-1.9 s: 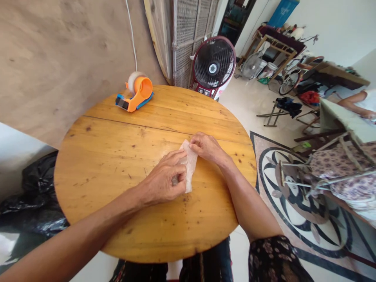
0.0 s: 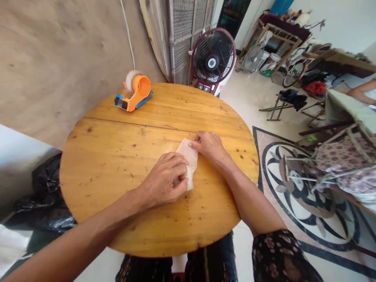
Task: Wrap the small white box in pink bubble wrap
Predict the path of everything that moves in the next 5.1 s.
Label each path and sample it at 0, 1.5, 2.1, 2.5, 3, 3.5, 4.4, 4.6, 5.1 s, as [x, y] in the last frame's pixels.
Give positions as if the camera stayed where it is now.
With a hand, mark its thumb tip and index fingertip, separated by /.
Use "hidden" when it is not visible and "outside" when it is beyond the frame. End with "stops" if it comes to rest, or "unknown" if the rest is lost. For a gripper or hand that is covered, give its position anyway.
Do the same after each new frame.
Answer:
pink bubble wrap sheet: [189, 160] [188, 156] [187, 156] [186, 157] [186, 157] [186, 157] [185, 173] [183, 178] [180, 183]
right hand: [191, 143]/[196, 143] [190, 137]/[191, 139] [187, 134]/[189, 137] [188, 136]/[188, 138] [188, 136]/[188, 138] [186, 133]/[189, 136] [184, 164]/[189, 164] [182, 178]/[184, 176] [182, 190]/[185, 186]

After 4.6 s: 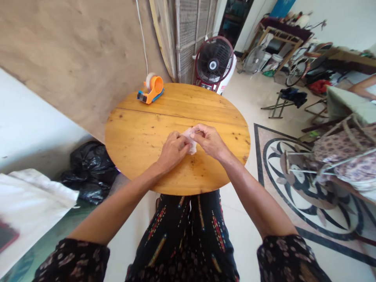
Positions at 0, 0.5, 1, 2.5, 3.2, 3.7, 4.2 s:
pink bubble wrap sheet: [190, 141] [188, 145] [186, 146] [182, 145] [184, 147] [186, 146] [189, 158]
small white box: hidden hidden hidden hidden [185, 145] [186, 144] [189, 158]
left hand: [189, 145]/[189, 147] [186, 144]/[185, 148] [183, 143]/[182, 147] [179, 149]/[186, 139] [176, 151]/[184, 144] [180, 150]/[184, 143] [188, 158]/[183, 151]
right hand: [190, 135]/[191, 137] [190, 144]/[192, 145] [188, 146]/[188, 146] [187, 156]/[179, 154] [188, 159]/[178, 153] [190, 162]/[179, 154] [195, 166]/[185, 153]

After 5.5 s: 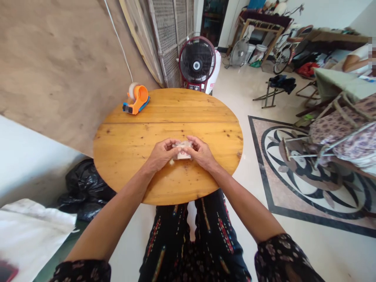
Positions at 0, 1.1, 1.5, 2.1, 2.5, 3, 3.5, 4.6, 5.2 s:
left hand: [183, 149]/[180, 143] [183, 149]/[180, 134] [183, 150]/[180, 134] [183, 150]/[181, 134] [182, 149]/[181, 133] [181, 151]/[183, 136] [180, 152]/[182, 134] [180, 149]/[182, 136] [170, 143]/[171, 138]
right hand: [184, 149]/[185, 137] [185, 147]/[187, 133] [186, 150]/[189, 136] [185, 135]/[182, 138] [182, 144]/[180, 148] [184, 155]/[180, 149] [199, 160]/[195, 148] [193, 160]/[193, 143] [199, 167]/[197, 150]

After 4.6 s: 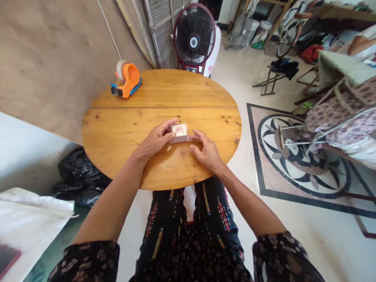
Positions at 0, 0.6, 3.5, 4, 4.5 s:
left hand: [176, 134]/[179, 121] [166, 128]/[166, 124] [152, 127]/[154, 124] [150, 128]/[150, 124] [151, 129]/[152, 126]
right hand: [190, 146]/[189, 129] [196, 153]/[194, 136] [203, 148]/[198, 145] [203, 150]/[197, 147] [203, 151]/[197, 149]

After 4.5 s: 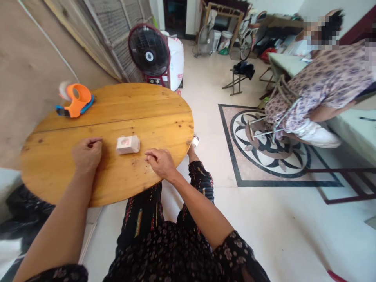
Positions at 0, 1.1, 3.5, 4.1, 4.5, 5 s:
pink bubble wrap sheet: [128, 145] [125, 143] [123, 145] stops
left hand: [98, 144]/[100, 141] [112, 153]/[115, 130] [106, 141]/[110, 137] [111, 148]/[118, 135] stops
right hand: [148, 157]/[142, 156] [125, 154]/[128, 130] unknown

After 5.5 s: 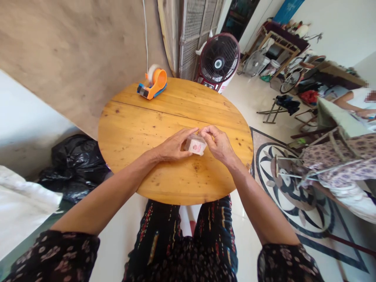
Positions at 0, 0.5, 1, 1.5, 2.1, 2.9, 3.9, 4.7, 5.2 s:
small white box: [196, 146] [197, 149] [197, 153] [196, 151] [196, 151] [193, 154] [197, 154] [200, 149] [200, 149]
left hand: [193, 154]/[200, 129] [194, 158]/[197, 125] [197, 146]/[200, 129] [193, 133]/[198, 135] [193, 131]/[198, 133] [194, 131]/[198, 124] [193, 152]/[190, 147] [179, 138]/[180, 132] [185, 144]/[187, 145]
right hand: [203, 133]/[202, 137] [209, 126]/[210, 132] [211, 122]/[212, 124] [202, 121]/[204, 125] [206, 140]/[203, 143] [196, 164]/[198, 146] [212, 144]/[212, 150] [221, 147]/[221, 151] [193, 195]/[184, 192]

